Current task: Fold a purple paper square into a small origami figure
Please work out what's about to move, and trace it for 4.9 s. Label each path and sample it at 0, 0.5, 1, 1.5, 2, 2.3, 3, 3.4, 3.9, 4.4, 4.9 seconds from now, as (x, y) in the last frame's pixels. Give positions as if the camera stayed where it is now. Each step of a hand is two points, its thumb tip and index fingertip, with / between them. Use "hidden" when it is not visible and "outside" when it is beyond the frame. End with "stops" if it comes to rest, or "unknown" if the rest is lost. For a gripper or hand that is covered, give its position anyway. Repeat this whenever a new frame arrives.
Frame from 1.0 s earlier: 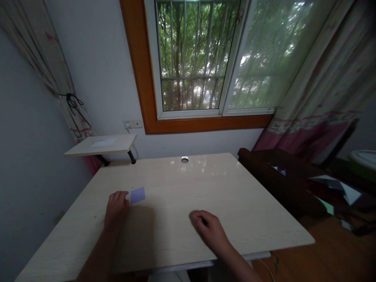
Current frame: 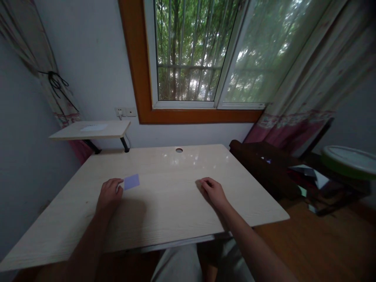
left hand: (121, 187)/(124, 181) (119, 185)/(122, 181) (120, 185)/(122, 180) (119, 185)/(122, 180) (130, 184)/(127, 176) (133, 185)/(127, 175) (127, 184)/(127, 177) (126, 183)/(125, 175) (125, 182)/(124, 176) stops

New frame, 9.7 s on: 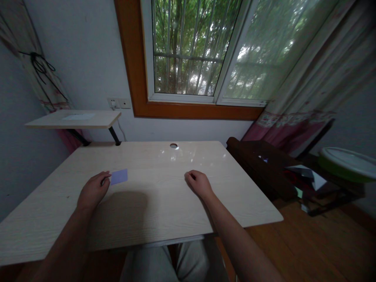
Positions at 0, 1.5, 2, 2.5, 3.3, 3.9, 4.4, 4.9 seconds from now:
left hand: (109, 179)/(111, 175) (108, 179)/(112, 175) (108, 179)/(111, 173) (108, 179)/(111, 173) (110, 180)/(112, 173) (117, 186)/(121, 179) (115, 184)/(118, 178) (115, 184)/(118, 178)

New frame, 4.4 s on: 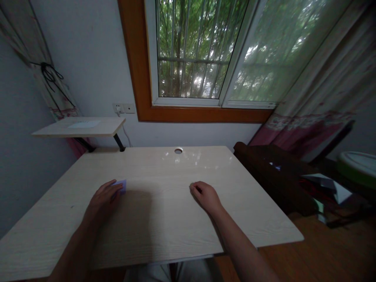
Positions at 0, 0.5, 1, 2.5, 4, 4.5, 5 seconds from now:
left hand: (119, 194)/(123, 186) (119, 193)/(122, 186) (119, 193)/(121, 186) (157, 210)/(160, 186) (161, 211)/(162, 188) unknown
right hand: (194, 187)/(191, 189) (194, 187)/(191, 189) (194, 188)/(191, 190) (174, 212)/(170, 185) unknown

